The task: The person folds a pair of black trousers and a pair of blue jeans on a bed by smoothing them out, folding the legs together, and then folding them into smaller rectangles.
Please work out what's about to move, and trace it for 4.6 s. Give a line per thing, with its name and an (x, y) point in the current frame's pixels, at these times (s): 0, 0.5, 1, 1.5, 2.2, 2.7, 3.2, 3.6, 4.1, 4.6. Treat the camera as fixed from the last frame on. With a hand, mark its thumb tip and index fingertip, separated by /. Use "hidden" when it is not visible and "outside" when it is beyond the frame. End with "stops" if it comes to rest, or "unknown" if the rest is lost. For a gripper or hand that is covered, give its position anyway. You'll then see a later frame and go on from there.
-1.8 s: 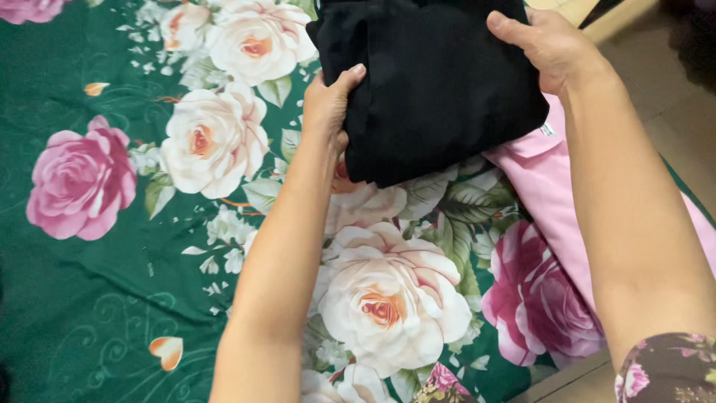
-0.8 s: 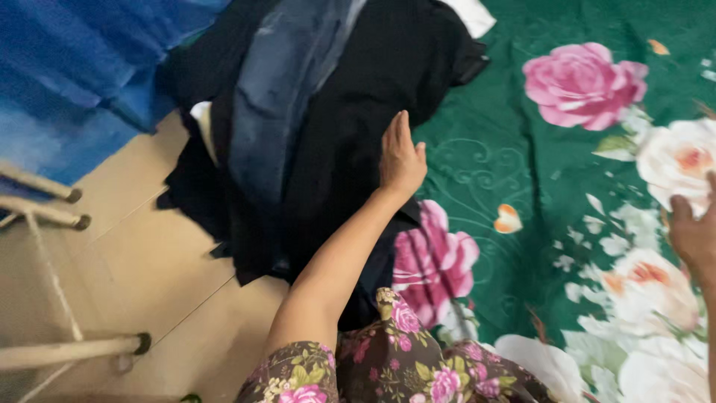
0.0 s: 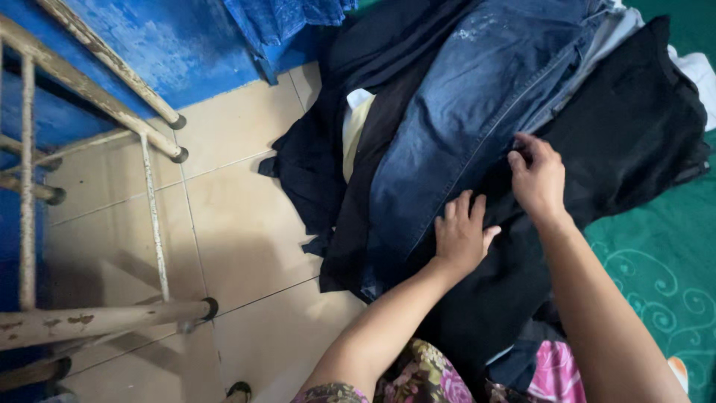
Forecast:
black trousers: (548, 201) (533, 195) (567, 215) (569, 248) (559, 295) (587, 281) (569, 299) (582, 307) (584, 314) outside
left hand: (497, 231)/(482, 197) (493, 225)/(478, 193) (485, 232)/(471, 194) (510, 282)/(487, 270) (612, 209)/(602, 186) (656, 401)/(680, 376) (628, 336)/(616, 327) (650, 225)/(647, 204) (646, 250)/(641, 222) outside
right hand: (513, 155)/(517, 137) (573, 154)/(588, 127) (584, 206)/(588, 189) (556, 236)/(571, 235) (574, 318)/(556, 304) outside/(715, 373) outside (624, 363)/(609, 369) (611, 355)/(606, 353) outside

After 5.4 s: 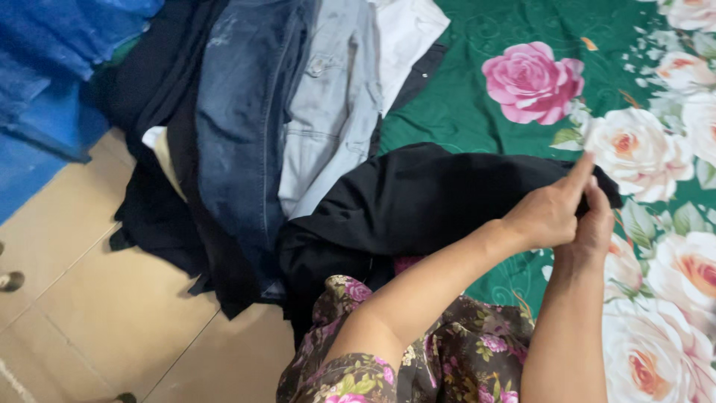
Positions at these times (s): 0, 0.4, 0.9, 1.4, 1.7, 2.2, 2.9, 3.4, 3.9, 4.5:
black trousers: (431, 201) (447, 196) (568, 239) (618, 126) (517, 205) (520, 242) (513, 232) (521, 241) (534, 288) (532, 283)
left hand: (575, 210)/(587, 149) (538, 226)/(569, 198) (383, 233)/(389, 226) (406, 1)/(401, 3) (383, 172)/(383, 167) (373, 181)/(375, 176) (371, 182)/(373, 171) (382, 180)/(383, 176) (407, 244)/(427, 229) (347, 143)/(332, 129)
right hand: (594, 182)/(580, 175) (678, 199)/(649, 179) outside outside outside/(696, 303) (710, 380)/(699, 361) (704, 314)/(712, 322) (695, 339)/(707, 346) (703, 386)/outside (596, 344)/(631, 331)

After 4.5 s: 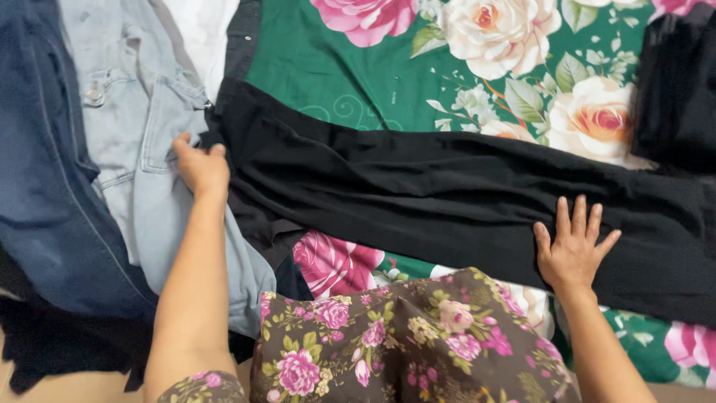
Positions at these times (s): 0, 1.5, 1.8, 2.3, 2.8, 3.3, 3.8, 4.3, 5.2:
black trousers: (459, 201) (493, 189) (488, 184) (460, 173) (460, 173) (479, 182) (475, 187) stops
left hand: (216, 143)/(190, 136) (316, 131)/(322, 101) (283, 118)/(271, 94) (232, 191)/(191, 152) (227, 162)/(217, 150) (259, 121)/(264, 111) (201, 148)/(174, 120) (162, 153)/(146, 162) (176, 143)/(154, 136)
right hand: (537, 226)/(563, 199) (497, 265)/(512, 224) (495, 268)/(514, 224) (500, 266)/(516, 228) (498, 261)/(516, 222) (497, 260)/(514, 221) (498, 262)/(515, 222) (497, 262)/(515, 223) (623, 166)/(599, 162)

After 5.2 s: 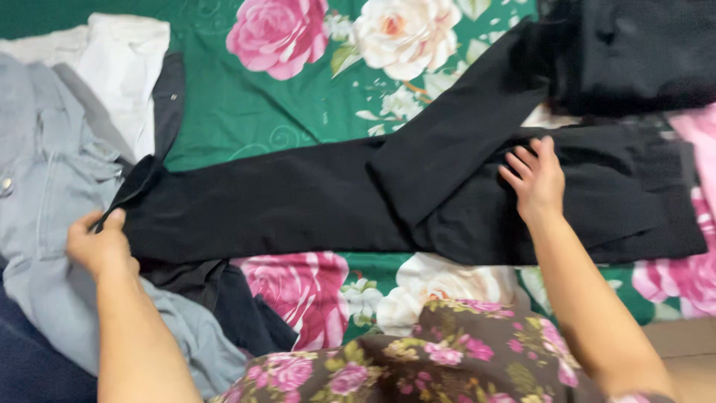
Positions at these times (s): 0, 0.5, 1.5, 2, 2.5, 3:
black trousers: (420, 196) (442, 206) (443, 230) (461, 232) (480, 224) (380, 206)
left hand: (123, 217)/(99, 216) (146, 231)/(142, 238) (225, 163)/(203, 153) (243, 157)/(239, 153) (285, 150)/(257, 132) (31, 225)/(28, 219)
right hand: (548, 145)/(530, 144) (530, 116)/(528, 117) (274, 194)/(257, 174) (281, 187)/(256, 136) (282, 206)/(276, 153) (535, 216)/(545, 186)

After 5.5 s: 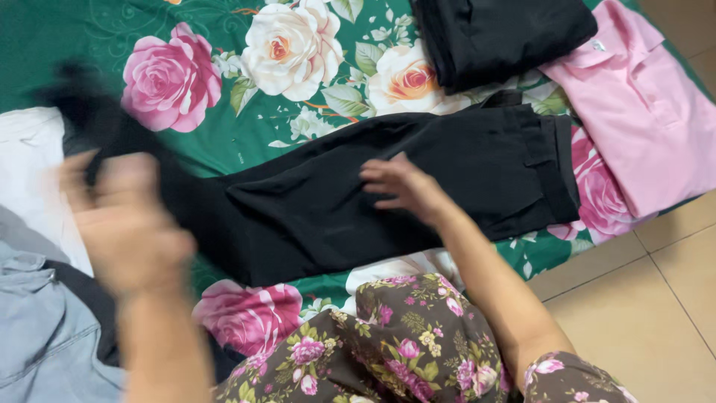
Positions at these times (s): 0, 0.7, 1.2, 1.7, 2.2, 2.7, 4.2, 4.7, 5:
black trousers: (358, 196) (425, 171) (412, 172) (351, 164) (351, 164) (339, 162) stops
left hand: (167, 163)/(134, 150) (316, 207)/(305, 185) (288, 187)/(279, 188) (211, 153)/(174, 138) (355, 186)/(341, 150) (352, 183)/(336, 149) (410, 180)/(392, 145) (290, 156)/(259, 132) (376, 177)/(368, 142)
right hand: (397, 164)/(366, 173) (467, 157)/(461, 139) (526, 151)/(545, 149) (478, 172)/(493, 153) (407, 151)/(423, 133) (458, 123)/(461, 111) (442, 124)/(431, 105) (396, 147)/(422, 123) (420, 154)/(430, 127)

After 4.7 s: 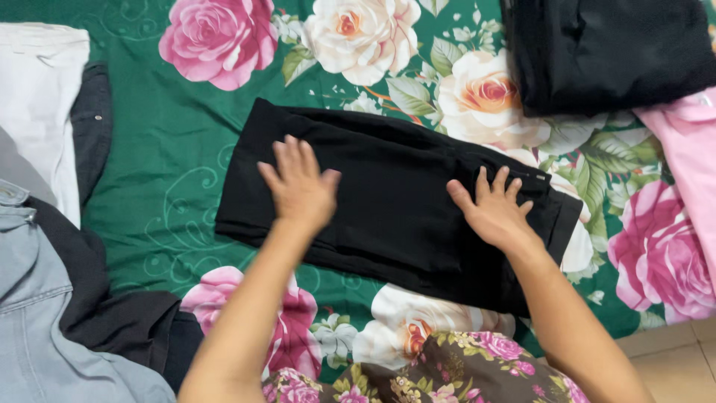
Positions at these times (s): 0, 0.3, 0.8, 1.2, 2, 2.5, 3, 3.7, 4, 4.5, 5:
black trousers: (392, 204) (392, 204) (392, 204) (392, 204) (392, 204) (392, 204) (392, 204) (392, 204) (392, 204) (401, 211) (398, 220)
left hand: (336, 174)/(309, 141) (426, 220)/(427, 179) (418, 217)/(409, 175) (352, 180)/(325, 148) (421, 223)/(421, 184) (423, 225)/(410, 183) (383, 199)/(357, 161) (463, 242)/(455, 194) (484, 261)/(475, 214) (463, 275)/(473, 224) (476, 326)/(463, 243)
right hand: (455, 190)/(487, 169) (476, 202)/(495, 175) (484, 204)/(499, 179) (486, 203)/(502, 179) (487, 202)/(504, 178) (487, 199)/(506, 174) (485, 198)/(509, 173) (482, 200)/(503, 176) (527, 228)/(551, 200) (542, 259)/(569, 248) (535, 251)/(534, 228)

